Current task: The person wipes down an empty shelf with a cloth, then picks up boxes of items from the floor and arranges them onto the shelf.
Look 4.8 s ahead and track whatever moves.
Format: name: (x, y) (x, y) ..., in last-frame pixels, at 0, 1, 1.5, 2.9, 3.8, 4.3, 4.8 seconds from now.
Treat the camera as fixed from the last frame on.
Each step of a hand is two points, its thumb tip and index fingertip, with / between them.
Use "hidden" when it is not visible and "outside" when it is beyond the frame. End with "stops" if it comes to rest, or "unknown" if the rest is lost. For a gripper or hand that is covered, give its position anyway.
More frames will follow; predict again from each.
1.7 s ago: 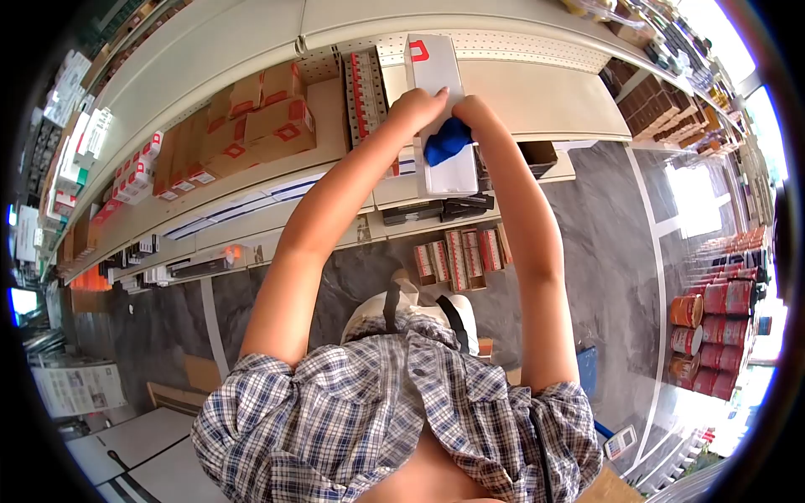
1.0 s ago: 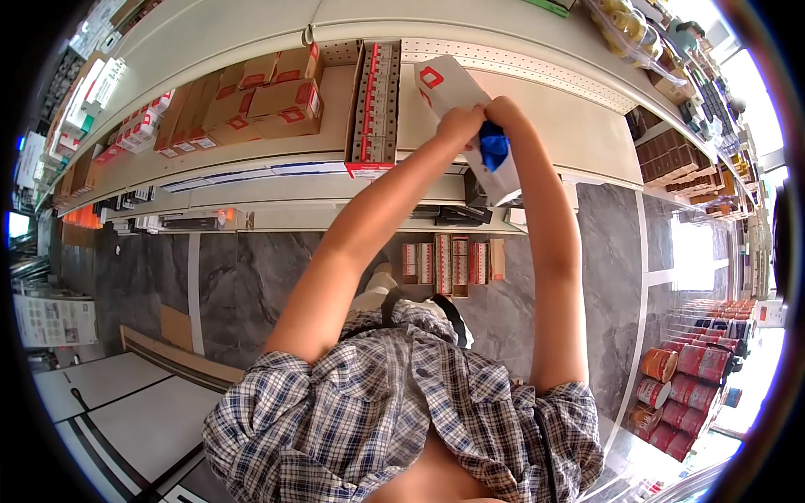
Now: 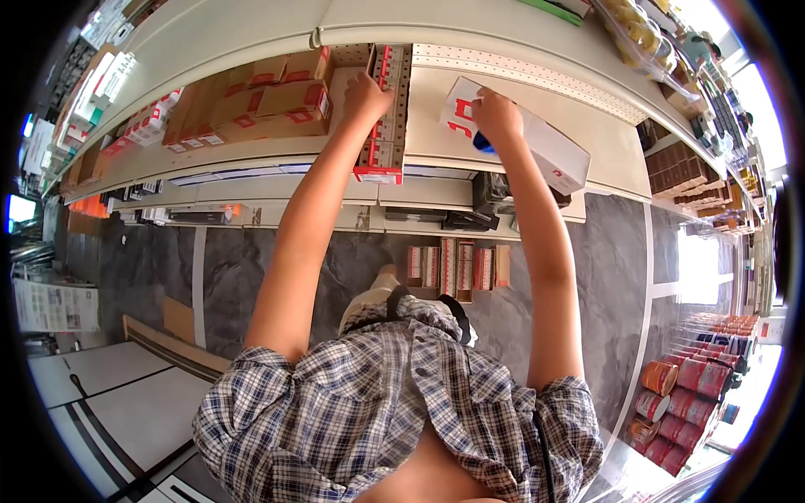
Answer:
blue cloth: (483, 141) (355, 157) (505, 147) (449, 133) (515, 141) (510, 149) (507, 146)
long closed white box with red logo: (518, 136) (518, 132) (515, 131) (444, 118) (432, 103) stops
long open box of circuit breakers: (384, 113) (394, 96) (399, 99) (427, 69) (427, 69) (437, 65) (440, 63)
left hand: (381, 87)/(360, 70) (386, 63)/(397, 57) (382, 77)/(390, 71) (342, 100)/(365, 96) (343, 89)/(354, 85) (345, 75)/(354, 73) (344, 75)/(355, 79)
right hand: (479, 100)/(482, 101) (379, 113)/(378, 127) (472, 127)/(501, 80) (423, 129)/(394, 94) (510, 91)/(508, 91) (509, 99)/(505, 94) (530, 97)/(522, 110)

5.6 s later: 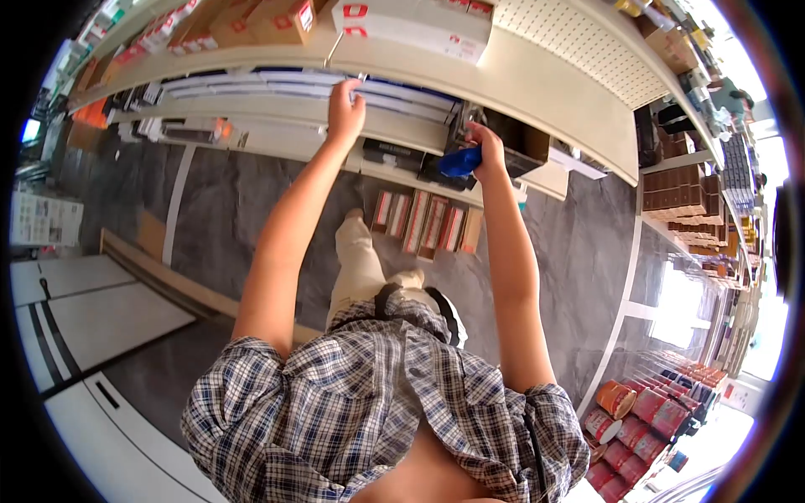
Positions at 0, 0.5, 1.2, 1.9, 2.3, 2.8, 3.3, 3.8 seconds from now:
blue cloth: (460, 161) (445, 233) (414, 244) hidden hidden hidden hidden hidden
short open white box of circuit breakers: (381, 210) (381, 210) (381, 210) (383, 210) (373, 223) (375, 219) (366, 216) (366, 214)
left hand: (356, 92)/(356, 81) (370, 185)/(377, 181) (367, 212)/(370, 203) (377, 227)/(374, 223) (362, 236)/(361, 236) (377, 234)/(366, 220) (372, 229)/(356, 216) (372, 224)/(359, 213)
right hand: (476, 129)/(468, 122) (454, 216)/(451, 209) (420, 226)/(418, 221) (404, 227)/(407, 228) (402, 227)/(404, 230) (392, 221)/(404, 219) (385, 212)/(407, 210) (383, 219)/(403, 209)

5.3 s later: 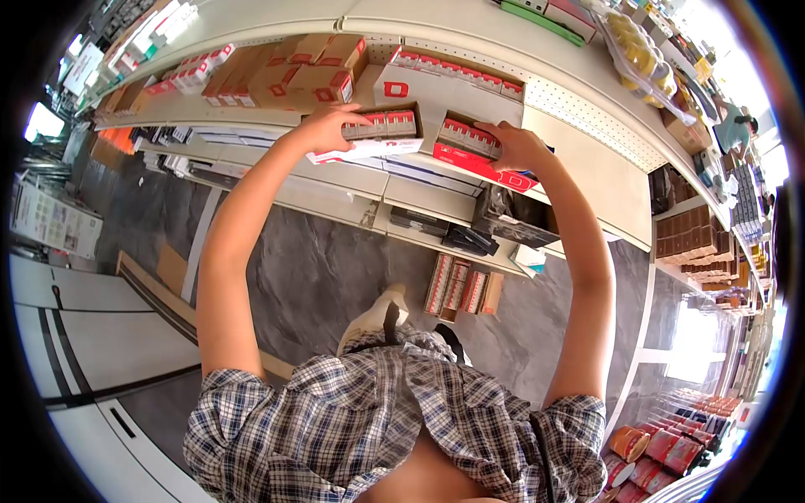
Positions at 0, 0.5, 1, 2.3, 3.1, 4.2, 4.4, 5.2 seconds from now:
blue cloth: hidden hidden hidden hidden hidden (539, 313) (541, 319) (479, 328)
short open white box of circuit breakers: (371, 132) (389, 125) (420, 127) stops
short open red box of circuit breakers: (485, 151) (480, 145) (510, 155) (503, 153) (507, 163) stops
left hand: (349, 146)/(369, 123) (372, 128)/(397, 111) (402, 131)/(421, 117) (392, 127)/(373, 81) (437, 167)/(449, 166) (491, 320)/(496, 317) (484, 319)/(488, 316) (446, 319)/(443, 311)
right hand: (499, 168)/(479, 122) (497, 162)/(505, 127) (529, 173)/(536, 173) (509, 166)/(516, 166) (522, 204)/(526, 199) (548, 296)/(540, 295) (548, 303)/(540, 304) (476, 314)/(473, 314)

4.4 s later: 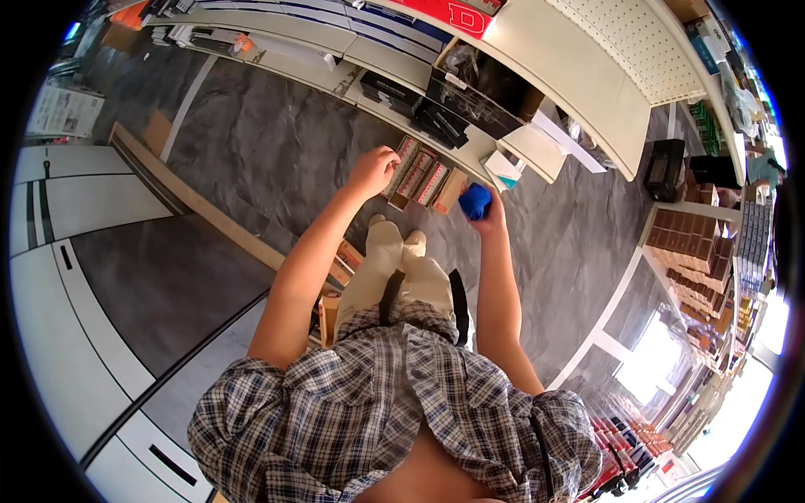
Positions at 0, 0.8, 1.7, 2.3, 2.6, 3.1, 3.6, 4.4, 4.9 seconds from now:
blue cloth: (474, 201) (421, 221) (396, 203) (390, 205) (389, 203) (416, 229) (517, 220) (612, 139) (619, 147)
long open brown box of circuit breakers: (401, 161) (401, 161) (384, 181) (380, 179) (379, 179) (417, 181) (549, 160) (597, 104) (593, 87)
left hand: (390, 164)/(396, 162) (387, 200)/(386, 191) (368, 200)/(365, 198) (371, 198)/(367, 193) (368, 193)/(364, 189) (380, 192)/(380, 178) (535, 128)/(538, 127) (607, 49)/(610, 41) outside
right hand: (486, 183)/(475, 181) (422, 206)/(419, 204) (392, 188)/(395, 186) (384, 190)/(388, 196) (383, 186)/(387, 191) (416, 198)/(417, 207) (549, 185)/(534, 197) (620, 108)/(630, 109) (594, 90)/(615, 91)

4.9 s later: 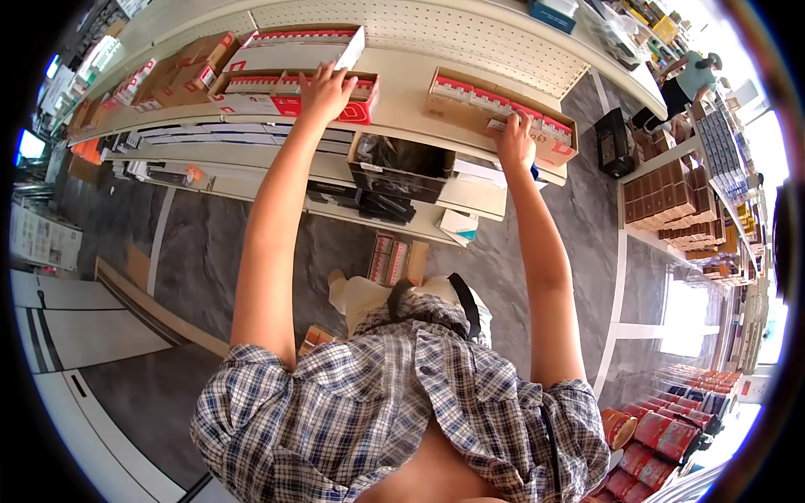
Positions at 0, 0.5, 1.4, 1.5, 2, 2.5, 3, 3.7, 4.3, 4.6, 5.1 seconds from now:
blue cloth: (533, 171) (473, 107) (460, 192) (458, 202) (448, 250) (438, 299) (396, 300) (383, 285) (373, 275) (368, 270) (417, 271)
long open brown box of circuit breakers: (501, 116) (454, 68) (426, 58) stops
long open red box of circuit breakers: (380, 258) (380, 258) (380, 258) (380, 258) (380, 258) (380, 258) (380, 258) (358, 270) (346, 282) (336, 278) (337, 273)
left hand: (354, 80)/(343, 66) (346, 84)/(343, 66) (343, 86)/(342, 69) (339, 86)/(339, 68) (356, 211)/(361, 199) (354, 288)/(354, 279) (372, 296)/(363, 286) (342, 294)/(337, 287) (326, 306)/(324, 306) (312, 303)/(311, 304) (282, 311)/(278, 311)
right hand: (489, 129)/(511, 118) (427, 74)/(446, 56) (426, 79)/(433, 66) (430, 105)/(438, 96) (440, 211)/(439, 210) (436, 280)/(432, 279) (393, 288)/(390, 283) (373, 274)/(372, 269) (368, 261)/(371, 262) (364, 261)/(367, 260) (395, 246)/(400, 243)

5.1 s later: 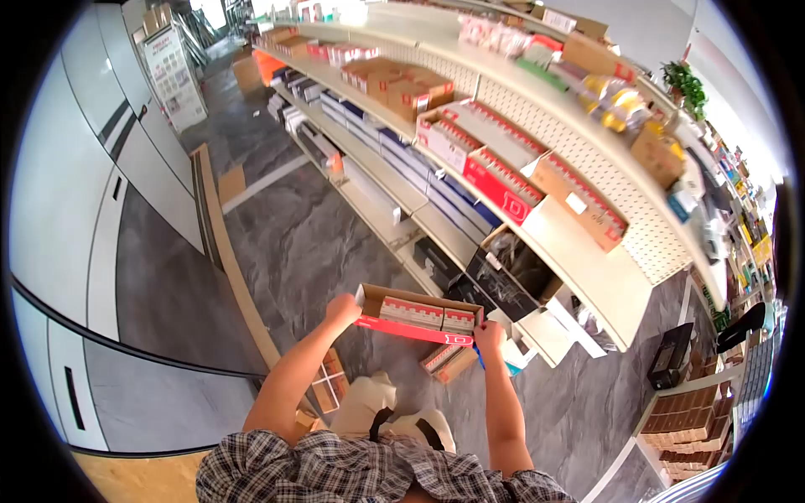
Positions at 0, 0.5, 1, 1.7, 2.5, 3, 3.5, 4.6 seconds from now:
blue cloth: (479, 356) (573, 394) (623, 352) (613, 310) (595, 293) (539, 381) (475, 412) hidden
long open red box of circuit breakers: (419, 316) (523, 317) (607, 255) (589, 235) (580, 226) (580, 226) (580, 226) hidden
left hand: (355, 308)/(350, 307) (451, 281)/(446, 278) (566, 194)/(561, 194) (549, 189)/(545, 187) (539, 182)/(540, 174) (506, 302)/(511, 304) (436, 349)/(446, 338) (441, 366)/(444, 349)
right hand: (477, 326)/(481, 328) (588, 354)/(587, 356) (649, 315)/(647, 320) (629, 278)/(627, 284) (619, 266)/(622, 266) (559, 349)/(555, 347) (485, 383)/(487, 386) (451, 359)/(468, 364)

